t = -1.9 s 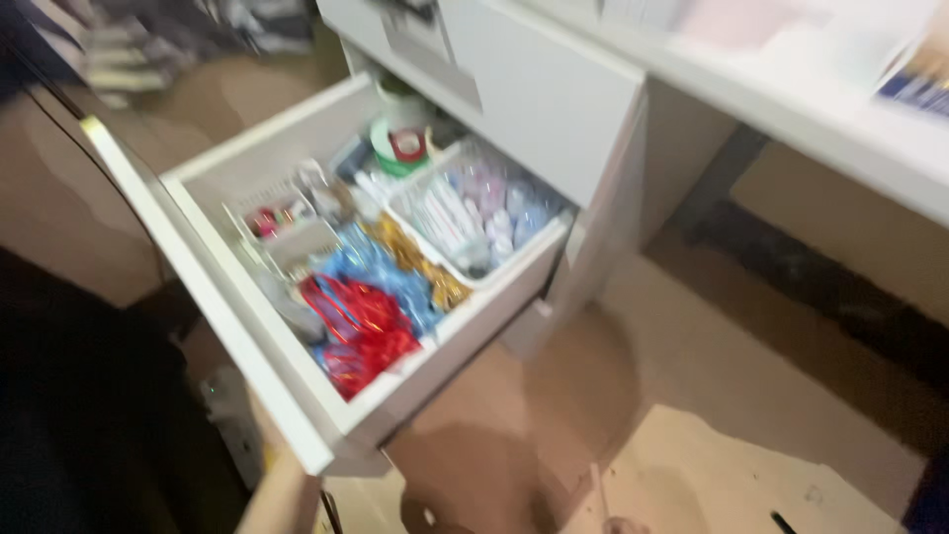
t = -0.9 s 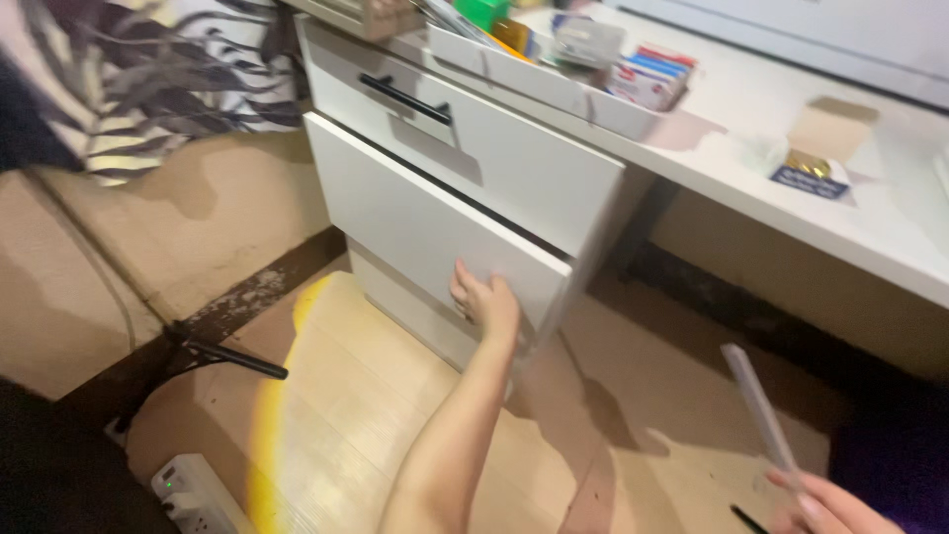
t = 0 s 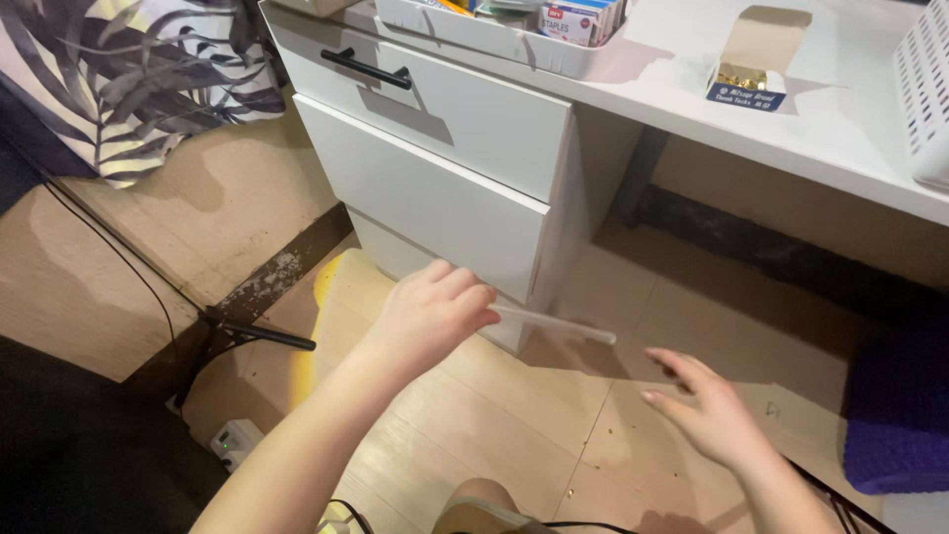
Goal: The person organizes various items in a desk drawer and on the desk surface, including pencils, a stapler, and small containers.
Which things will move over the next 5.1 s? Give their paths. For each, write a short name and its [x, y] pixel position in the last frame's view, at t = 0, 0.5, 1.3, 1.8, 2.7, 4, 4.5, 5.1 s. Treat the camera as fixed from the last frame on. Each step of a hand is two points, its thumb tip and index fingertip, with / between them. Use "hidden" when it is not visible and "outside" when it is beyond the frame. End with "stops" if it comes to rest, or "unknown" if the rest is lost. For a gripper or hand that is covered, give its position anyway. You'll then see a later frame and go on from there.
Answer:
translucent glue stick: [541, 320] [549, 370] [401, 374] [27, 508] hidden hidden hidden hidden
left hand: [503, 318]/[484, 312] [532, 369]/[511, 361] [374, 376]/[360, 391] outside [510, 395]/[546, 391] outside outside outside
right hand: [648, 401]/[646, 363] [579, 400]/[593, 395] [591, 403]/[588, 404] [663, 432]/[650, 445] [574, 448]/[569, 414] [610, 498]/[606, 489] [628, 475]/[631, 480] [596, 478]/[600, 469]

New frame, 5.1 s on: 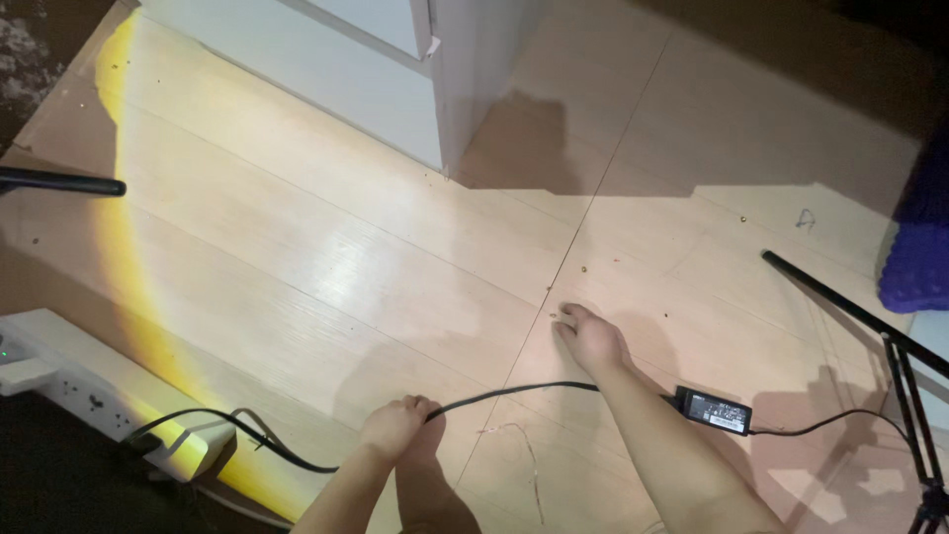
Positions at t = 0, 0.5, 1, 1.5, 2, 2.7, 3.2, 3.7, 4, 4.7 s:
left hand: [413, 430]/[432, 413] [499, 368]/[489, 367] [542, 307]/[533, 298] [554, 305]/[555, 297] [586, 286]/[585, 269] [512, 327]/[515, 320] [477, 341]/[482, 327] [510, 318]/[520, 307] [478, 335]/[471, 316] [415, 348]/[435, 348]
right hand: [561, 331]/[567, 315] [552, 326]/[551, 318] [703, 283]/[712, 275] [746, 235]/[762, 218] [729, 245]/[732, 249] [594, 294]/[601, 285] [568, 311]/[561, 320] [498, 358]/[488, 353] [529, 321]/[526, 310] [496, 220]/[487, 216]

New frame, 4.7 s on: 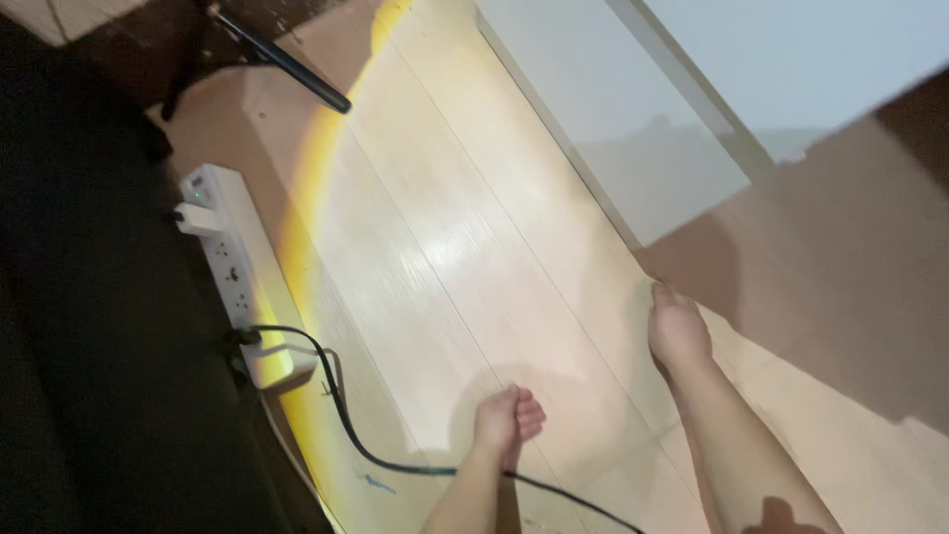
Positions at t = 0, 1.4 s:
left hand: [515, 393]/[533, 405] [191, 298]/[253, 299]
right hand: [669, 319]/[657, 308] [464, 483]/[457, 453]

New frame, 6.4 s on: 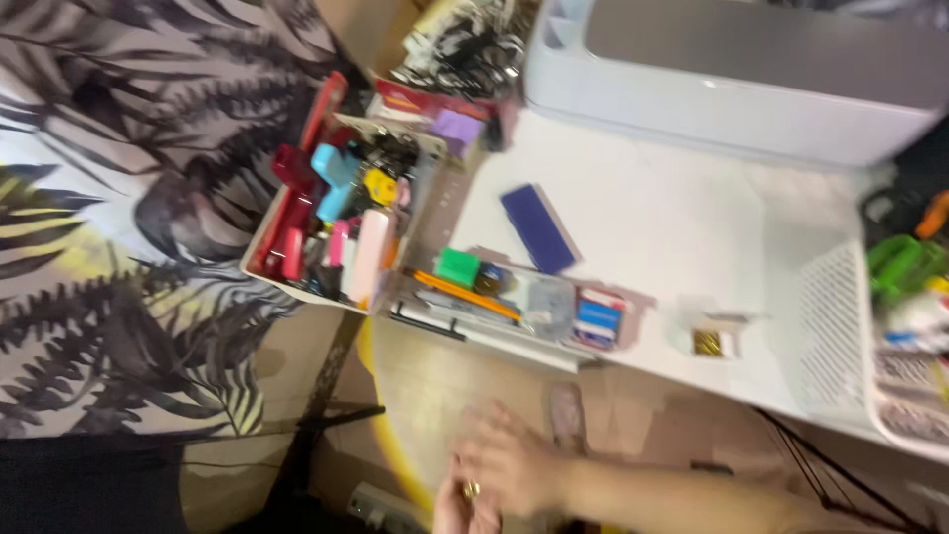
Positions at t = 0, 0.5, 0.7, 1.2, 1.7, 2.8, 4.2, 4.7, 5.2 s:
small cardboard thumbtack box: [709, 341] [709, 341] [709, 341] [709, 341] [704, 336] [712, 337] [702, 337] [562, 259] [513, 284]
handful of gold thumbtacks: [470, 488] [656, 389] [701, 343] [734, 329] [724, 325] hidden hidden hidden hidden
left hand: [461, 464]/[478, 448] [635, 362]/[669, 365] [661, 320]/[718, 322] [715, 311]/[735, 305] [701, 343]/[709, 311] [697, 371]/[701, 336] [675, 385]/[693, 350] [560, 363]/[558, 337] [538, 337]/[532, 311]
right hand: [479, 494]/[463, 477] [766, 384]/[747, 386] [786, 386]/[766, 390] [763, 382]/[746, 386] [753, 358]/[759, 346] [735, 342]/[731, 333] [716, 369]/[714, 361] [588, 276]/[570, 260] [531, 278]/[511, 288]

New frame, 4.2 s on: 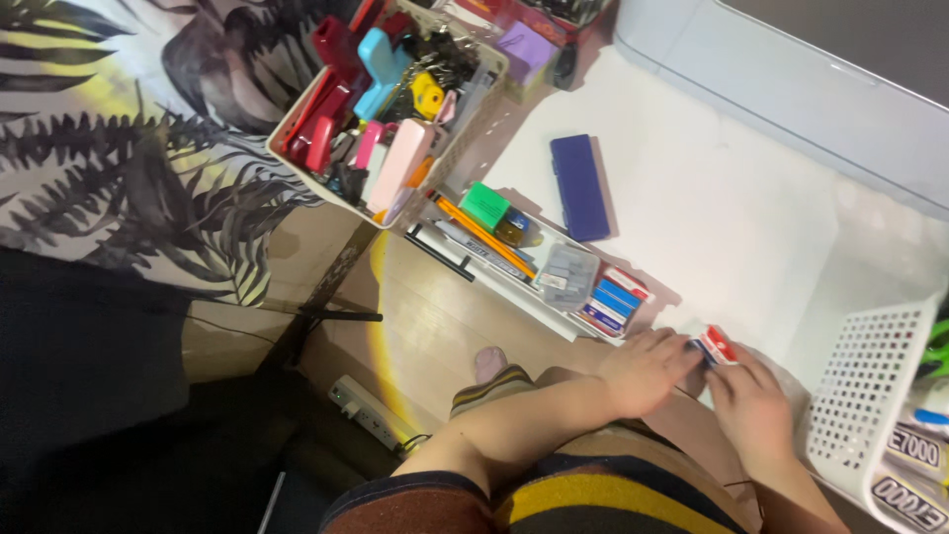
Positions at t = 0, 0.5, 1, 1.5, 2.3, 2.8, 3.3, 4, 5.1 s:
small cardboard thumbtack box: [715, 349] [597, 228] [538, 240] [537, 243] [542, 227] [533, 235] [536, 241] [529, 244] [529, 244]
left hand: [668, 387]/[700, 359] [558, 336]/[565, 309] [545, 302]/[546, 274] [552, 296]/[550, 267] [498, 292]/[502, 266] [515, 280]/[526, 263] stops
right hand: [716, 384]/[718, 376] [618, 254]/[603, 232] [557, 238]/[533, 243] [555, 244]/[533, 243] [560, 238]/[545, 225] [545, 239]/[537, 229] [543, 239]/[545, 235] [554, 155]/[554, 155] [396, 98]/[436, 30]

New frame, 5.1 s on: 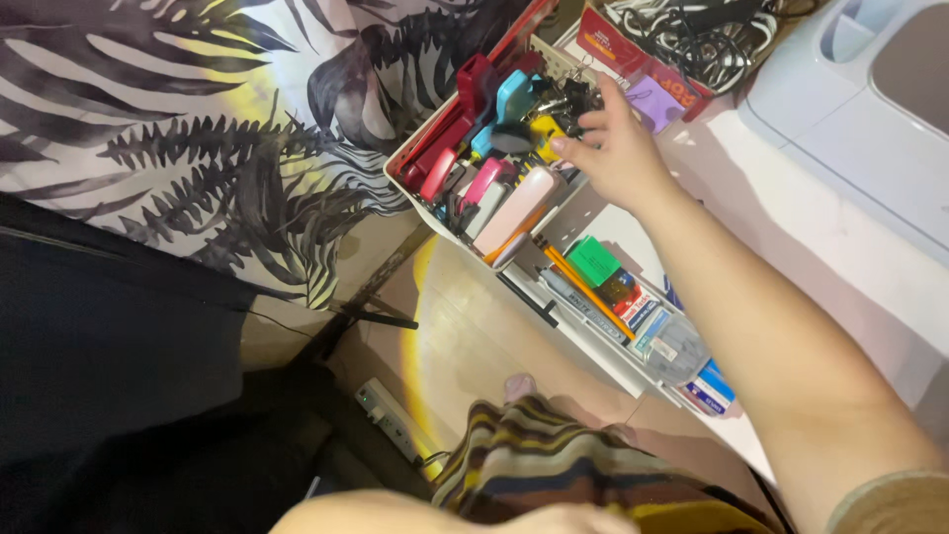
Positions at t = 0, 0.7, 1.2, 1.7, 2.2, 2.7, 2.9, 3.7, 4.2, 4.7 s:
flat dark blue case: [685, 237] [685, 237] [685, 237] [685, 237] [685, 237] [685, 237] [685, 237] [717, 218] [499, 162] [504, 150]
right hand: [560, 149]/[607, 85] [818, 501]/[812, 485] outside outside outside [782, 531]/[788, 501] [762, 395]/[768, 375] [689, 254]/[735, 222] [547, 163]/[493, 143] [556, 159]/[517, 125]

